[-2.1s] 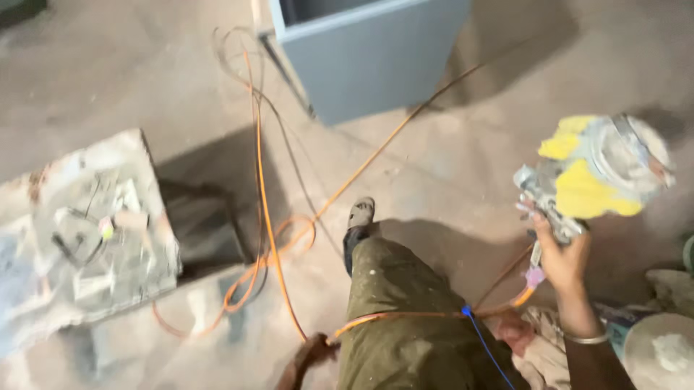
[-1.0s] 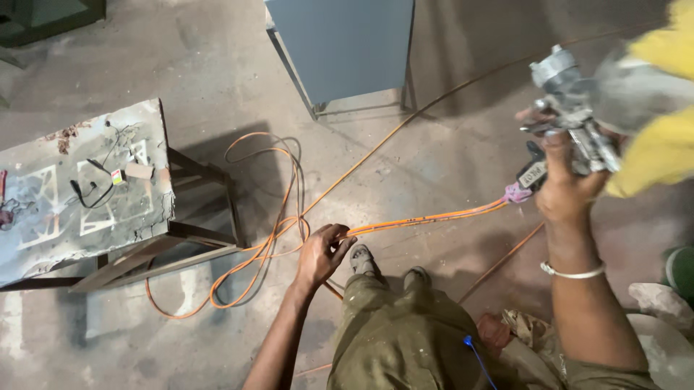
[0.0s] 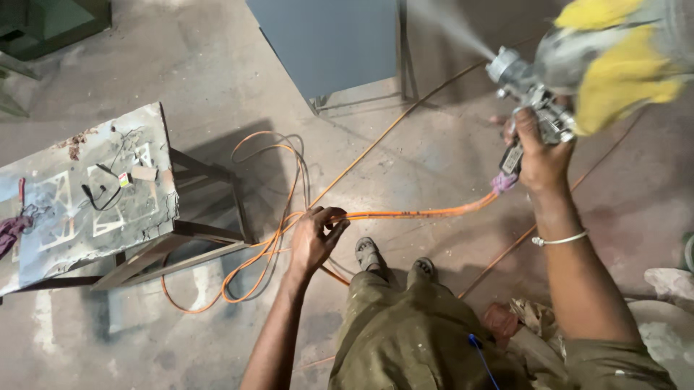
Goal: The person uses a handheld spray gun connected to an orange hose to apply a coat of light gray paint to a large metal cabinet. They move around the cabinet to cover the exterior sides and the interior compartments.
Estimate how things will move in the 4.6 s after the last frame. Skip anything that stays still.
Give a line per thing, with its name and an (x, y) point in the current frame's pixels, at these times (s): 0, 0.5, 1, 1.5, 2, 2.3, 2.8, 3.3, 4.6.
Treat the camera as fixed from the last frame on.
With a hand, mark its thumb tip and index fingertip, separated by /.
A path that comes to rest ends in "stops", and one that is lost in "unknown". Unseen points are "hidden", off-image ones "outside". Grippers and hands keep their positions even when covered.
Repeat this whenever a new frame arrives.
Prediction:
spray gun with yellow-wrapped cup: (569, 81) (537, 94) (516, 89) (536, 58) (492, 87) (494, 51) (476, 58) (484, 18) (424, 68)
orange air hose: (352, 216) (363, 228) (349, 218) (344, 207) (369, 215) (368, 216) (361, 220) (351, 229) (321, 229)
left hand: (348, 223)/(343, 215) (356, 231)/(352, 226) (344, 223)/(338, 218) (342, 210)/(334, 205) (367, 215)/(355, 208) (367, 218)/(354, 210) (360, 224)/(347, 219) (348, 235)/(338, 230) (318, 233)/(308, 227)
right hand: (521, 112)/(530, 109) (502, 128)/(510, 122) (483, 123)/(487, 115) (490, 99)/(490, 113) (468, 121)/(471, 120) (476, 96)/(477, 93) (455, 100)/(455, 100) (455, 70)/(456, 70) (408, 108)/(408, 107)

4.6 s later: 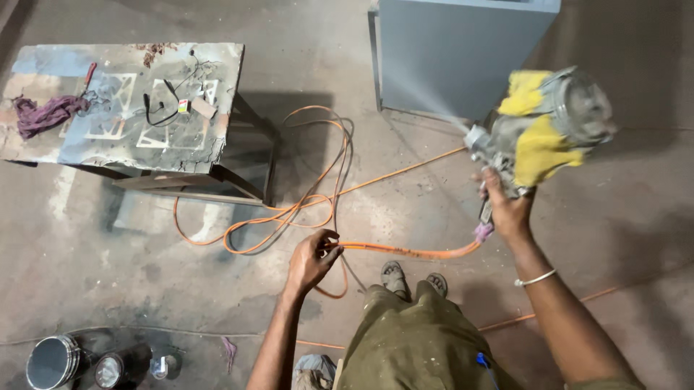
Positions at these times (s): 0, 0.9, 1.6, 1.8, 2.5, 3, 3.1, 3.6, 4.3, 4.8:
spray gun with yellow-wrapped cup: (523, 141) (505, 139) (553, 122) (609, 82) (681, 89) outside outside outside outside outside
orange air hose: (347, 245) (344, 243) (463, 296) (489, 303) outside outside outside (685, 58) outside outside
left hand: (342, 248)/(335, 237) (338, 247)/(332, 236) (468, 295)/(452, 297) (490, 304)/(479, 304) outside outside outside outside/(685, 72) outside outside
right hand: (486, 172)/(486, 170) (471, 169)/(472, 165) (549, 165)/(545, 170) (602, 125)/(602, 131) outside outside outside outside outside outside

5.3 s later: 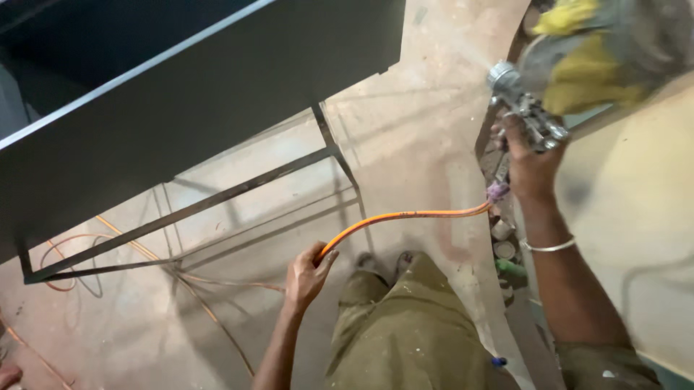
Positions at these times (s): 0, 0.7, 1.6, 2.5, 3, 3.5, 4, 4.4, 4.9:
spray gun with yellow-wrapped cup: (558, 78) (564, 68) (552, 59) (524, 52) (558, 8) (519, 27) (495, 57) (512, 18) (472, 61)
orange air hose: (330, 246) (400, 209) (425, 228) (419, 231) (394, 234) (397, 243) (394, 251) (383, 253) (389, 249)
left hand: (337, 252)/(330, 252) (409, 216)/(394, 216) (432, 231)/(419, 228) (424, 235)/(410, 235) (404, 235)/(390, 234) (406, 246)/(393, 242) (405, 251)/(392, 249) (391, 254)/(380, 251) (398, 251)/(385, 248)
right hand: (508, 115)/(516, 110) (534, 113)/(539, 106) (528, 103)/(530, 98) (509, 96)/(510, 81) (519, 58)/(519, 56) (500, 80)/(500, 70) (477, 102)/(476, 96) (488, 77)/(488, 68) (463, 106)/(462, 100)

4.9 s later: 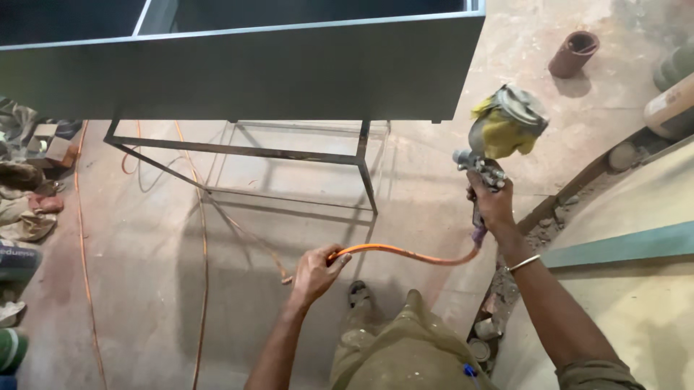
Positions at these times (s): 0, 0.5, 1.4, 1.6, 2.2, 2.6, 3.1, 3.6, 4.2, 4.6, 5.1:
spray gun with yellow-wrapped cup: (494, 139) (533, 89) (484, 106) (463, 131) (463, 94) (430, 138) (428, 104) (403, 103) (386, 125) (392, 94) (358, 129)
orange air hose: (345, 251) (320, 222) (312, 236) (314, 240) (269, 219) (278, 231) (259, 229) (262, 234) (271, 239) (234, 216) (230, 225)
left hand: (350, 256)/(343, 250) (324, 229)/(319, 220) (312, 242)/(307, 238) (318, 244)/(311, 241) (268, 223)/(266, 224) (281, 235)/(276, 235) (259, 231)/(257, 231) (264, 237)/(259, 238) (272, 240)/(268, 241) (234, 218)/(233, 222) (233, 228)/(230, 228)
right hand: (469, 171)/(473, 167) (482, 126)/(485, 123) (451, 142)/(453, 142) (438, 163)/(440, 161) (423, 127)/(428, 127) (408, 169)/(414, 162) (398, 135)/(404, 131) (380, 140)/(385, 135) (371, 159)/(375, 159) (359, 119)/(360, 119) (340, 163)/(346, 156)

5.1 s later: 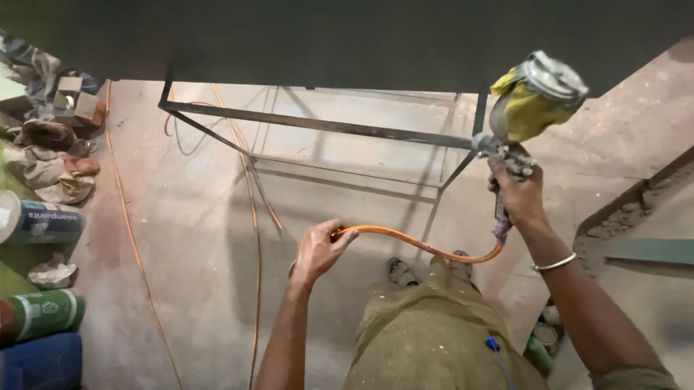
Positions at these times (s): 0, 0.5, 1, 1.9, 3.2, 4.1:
spray gun with yellow-wrapped cup: (523, 119) (553, 97) (518, 85) (507, 58) (435, 107) (410, 104)
orange air hose: (351, 229) (327, 216) (324, 221) (328, 217) (284, 218) (264, 218)
left hand: (357, 233)/(349, 231) (328, 219)/(324, 218) (325, 226)/(320, 223) (325, 221)/(322, 221) (287, 218)/(280, 208) (264, 222)/(260, 217)
right hand: (492, 160)/(495, 151) (498, 134)/(503, 126) (477, 129)/(482, 121) (468, 109)/(469, 106) (411, 140)/(418, 134) (386, 139)/(391, 141)

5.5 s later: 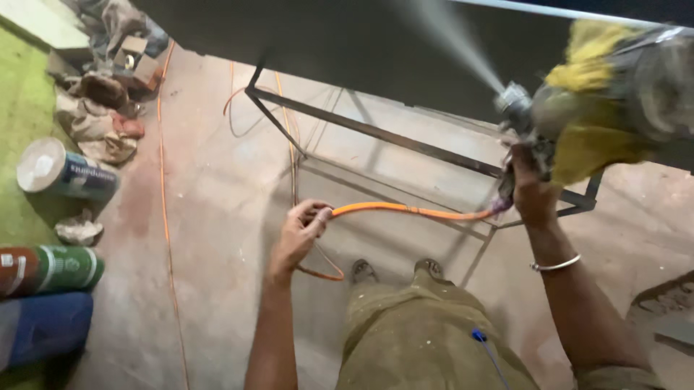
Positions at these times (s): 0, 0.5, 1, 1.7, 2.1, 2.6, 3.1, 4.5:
spray gun with yellow-wrapped cup: (575, 117) (525, 116) (490, 136) (511, 91) (461, 114) (469, 99) (453, 95) (412, 112)
orange air hose: (338, 211) (309, 206) (299, 197) (289, 172) (307, 193) (286, 169) (256, 146) (251, 157)
left hand: (331, 210)/(333, 209) (301, 206)/(303, 204) (294, 197)/(297, 195) (280, 172)/(281, 168) (302, 189)/(299, 183) (282, 175)/(281, 163) (261, 152)/(256, 145) (257, 159)/(250, 149)
right hand: (515, 146)/(512, 145) (479, 151)/(481, 152) (449, 157)/(449, 162) (459, 121)/(457, 126) (432, 149)/(435, 150) (432, 129)/(433, 131) (412, 129)/(417, 122) (380, 138)/(383, 142)

